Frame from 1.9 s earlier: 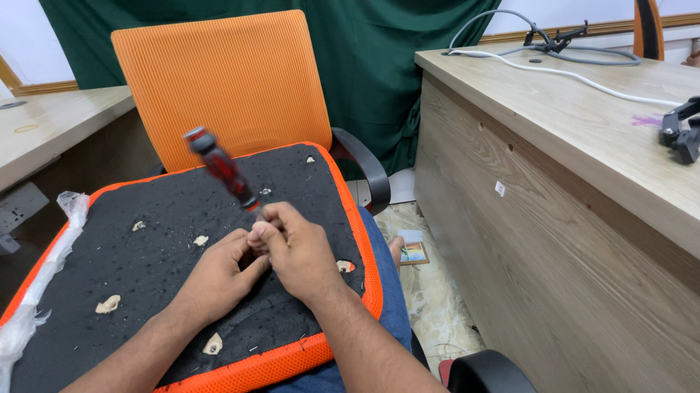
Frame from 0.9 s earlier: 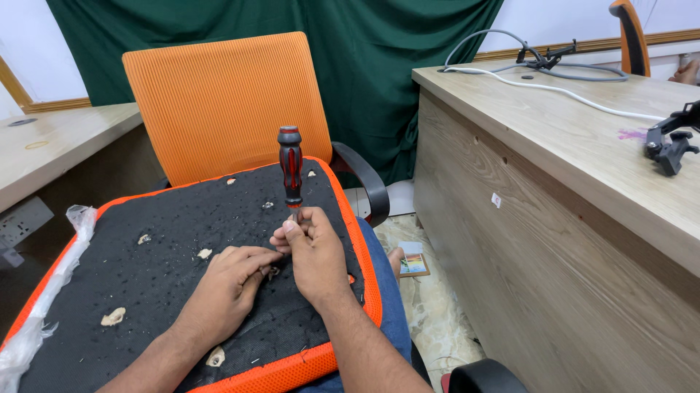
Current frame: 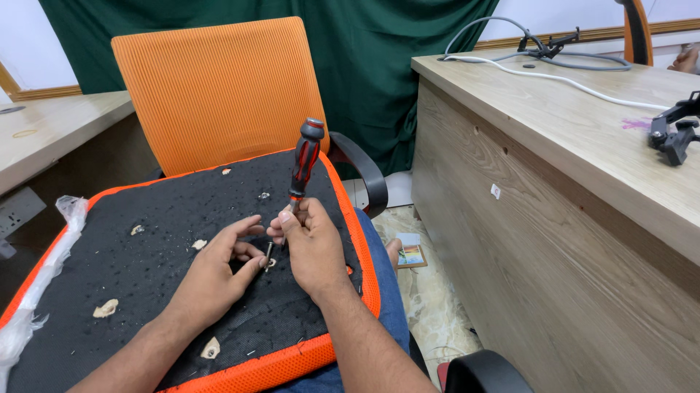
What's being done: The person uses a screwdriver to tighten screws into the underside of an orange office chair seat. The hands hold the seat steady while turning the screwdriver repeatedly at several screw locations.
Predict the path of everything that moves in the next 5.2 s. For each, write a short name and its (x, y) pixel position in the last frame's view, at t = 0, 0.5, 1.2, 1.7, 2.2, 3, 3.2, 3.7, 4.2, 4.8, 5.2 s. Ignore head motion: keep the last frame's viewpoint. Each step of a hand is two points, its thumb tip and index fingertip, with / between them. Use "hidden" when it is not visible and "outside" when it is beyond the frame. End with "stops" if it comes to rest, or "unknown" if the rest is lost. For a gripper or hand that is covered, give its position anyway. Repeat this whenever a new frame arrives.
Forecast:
red and black screwdriver: (299, 186) (300, 189) (303, 187) (300, 188) (297, 191) (280, 198) (279, 200) (275, 195) (239, 181) (233, 185) (244, 179)
left hand: (262, 263)/(258, 220) (275, 266)/(277, 255) (259, 253)/(265, 231) (264, 260)/(264, 243) (269, 265)/(267, 247) (267, 269)/(261, 240) (268, 268)/(266, 246) (267, 262)/(262, 252) (262, 260)/(266, 254) (265, 259)/(266, 259) (268, 259)/(261, 252)
right hand: (285, 211)/(282, 215) (287, 213)/(282, 216) (280, 212)/(279, 211) (281, 216)/(279, 212) (275, 217)/(276, 214) (264, 227)/(265, 221) (264, 229)/(265, 220) (263, 229)/(261, 205) (243, 223)/(249, 220) (252, 225)/(244, 221) (253, 227)/(246, 216)

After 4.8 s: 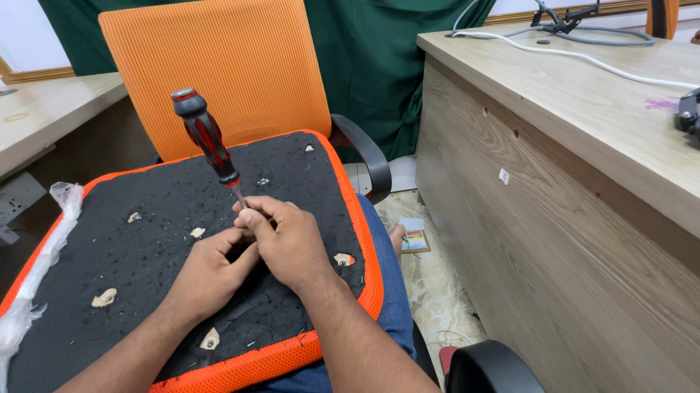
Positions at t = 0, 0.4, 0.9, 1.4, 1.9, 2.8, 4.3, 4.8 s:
red and black screwdriver: (225, 170) (237, 164) (248, 167) (268, 170) (255, 175) (297, 168) (263, 172) (261, 174)
right hand: (246, 212)/(239, 207) (248, 213)/(240, 202) (248, 216)/(251, 213) (249, 213)/(247, 193) (242, 219)/(245, 208) (262, 199)/(268, 206) (255, 209)/(253, 198) (246, 212)/(250, 202)

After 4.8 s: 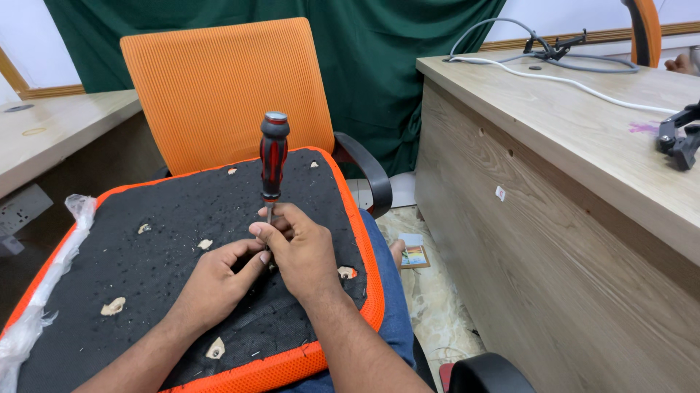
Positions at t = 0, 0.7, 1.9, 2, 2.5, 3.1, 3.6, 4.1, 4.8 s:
red and black screwdriver: (271, 190) (259, 187) (250, 185) (249, 184) (254, 187) (265, 184) (269, 188) (252, 189) (266, 188)
left hand: (266, 257)/(275, 254) (276, 268)/(272, 244) stops
right hand: (256, 227)/(260, 217) (260, 227)/(263, 227) (253, 233)/(259, 231) (253, 232)/(257, 225) (254, 235)/(253, 221) (262, 228)/(257, 217) (260, 225)/(257, 215) (258, 227)/(251, 219) (258, 229)/(267, 228)

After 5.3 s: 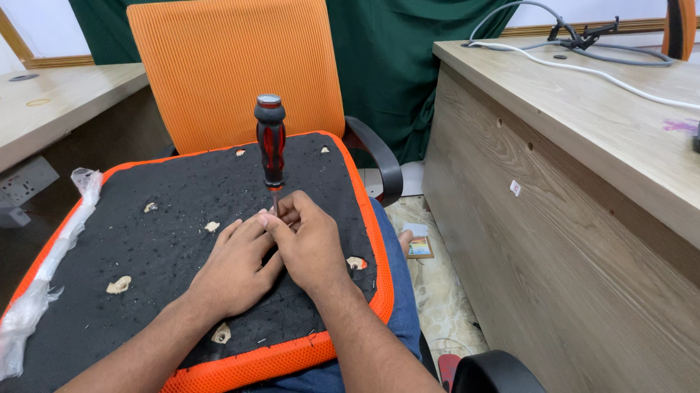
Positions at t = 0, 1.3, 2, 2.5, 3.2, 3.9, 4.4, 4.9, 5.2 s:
red and black screwdriver: (273, 178) (291, 191) (305, 190) (303, 188) (307, 190) (274, 176) (257, 182) (261, 170) (266, 168)
left hand: (282, 252)/(284, 242) (281, 255)/(281, 251) (283, 251)/(285, 224) (283, 250)/(283, 223) (283, 252)/(286, 227) (281, 253)/(285, 244) (281, 252)/(283, 246) (281, 251)/(285, 245) (282, 249)/(287, 231)
right hand: (266, 218)/(274, 217) (266, 212)/(259, 201) (277, 205)/(274, 208) (274, 208)/(275, 212) (279, 207)/(278, 213) (267, 215)/(266, 211) (261, 221)/(260, 214) (262, 216)/(268, 218) (270, 215)/(271, 213)

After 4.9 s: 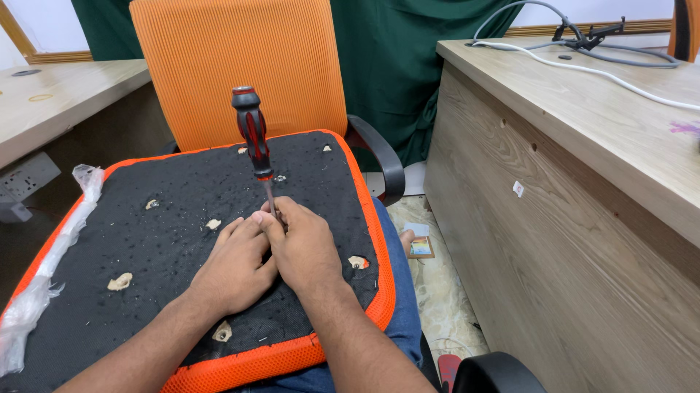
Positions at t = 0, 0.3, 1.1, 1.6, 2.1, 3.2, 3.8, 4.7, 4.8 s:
red and black screwdriver: (261, 168) (267, 166) (281, 170) (261, 175) (260, 173) (268, 168) (262, 171) (281, 178) (278, 178)
left hand: (281, 249)/(285, 243) (282, 248)/(287, 230) (282, 249)/(287, 223) (284, 248)/(285, 230) (284, 248)/(286, 232) (282, 248)/(286, 227) (281, 247)/(284, 224) (278, 244)/(276, 235) (278, 241)/(276, 236)

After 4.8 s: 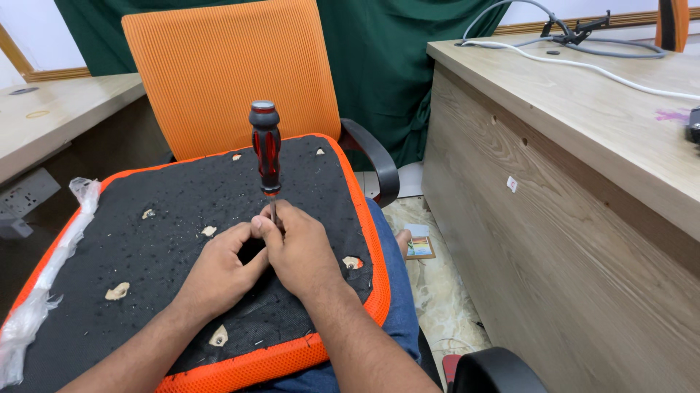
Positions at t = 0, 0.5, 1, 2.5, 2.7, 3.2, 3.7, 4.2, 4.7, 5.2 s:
red and black screwdriver: (270, 183) (285, 189) (292, 195) (300, 176) (283, 194) (261, 219) (259, 228) (256, 234) (252, 215) (257, 232)
left hand: (273, 246)/(271, 241) (272, 249)/(276, 246) (271, 246)/(274, 245) (260, 256)/(271, 240) (253, 261)/(263, 244) (257, 258)/(261, 249) (252, 259)/(253, 254) stops
right hand: (259, 219)/(266, 222) (258, 221)/(270, 224) (260, 222)/(267, 229) (282, 196)/(288, 197) (298, 194)/(308, 205) (275, 233)/(289, 244) (271, 236)/(287, 244) (266, 243)/(282, 251) (267, 231)/(282, 241) (270, 238)/(285, 250)

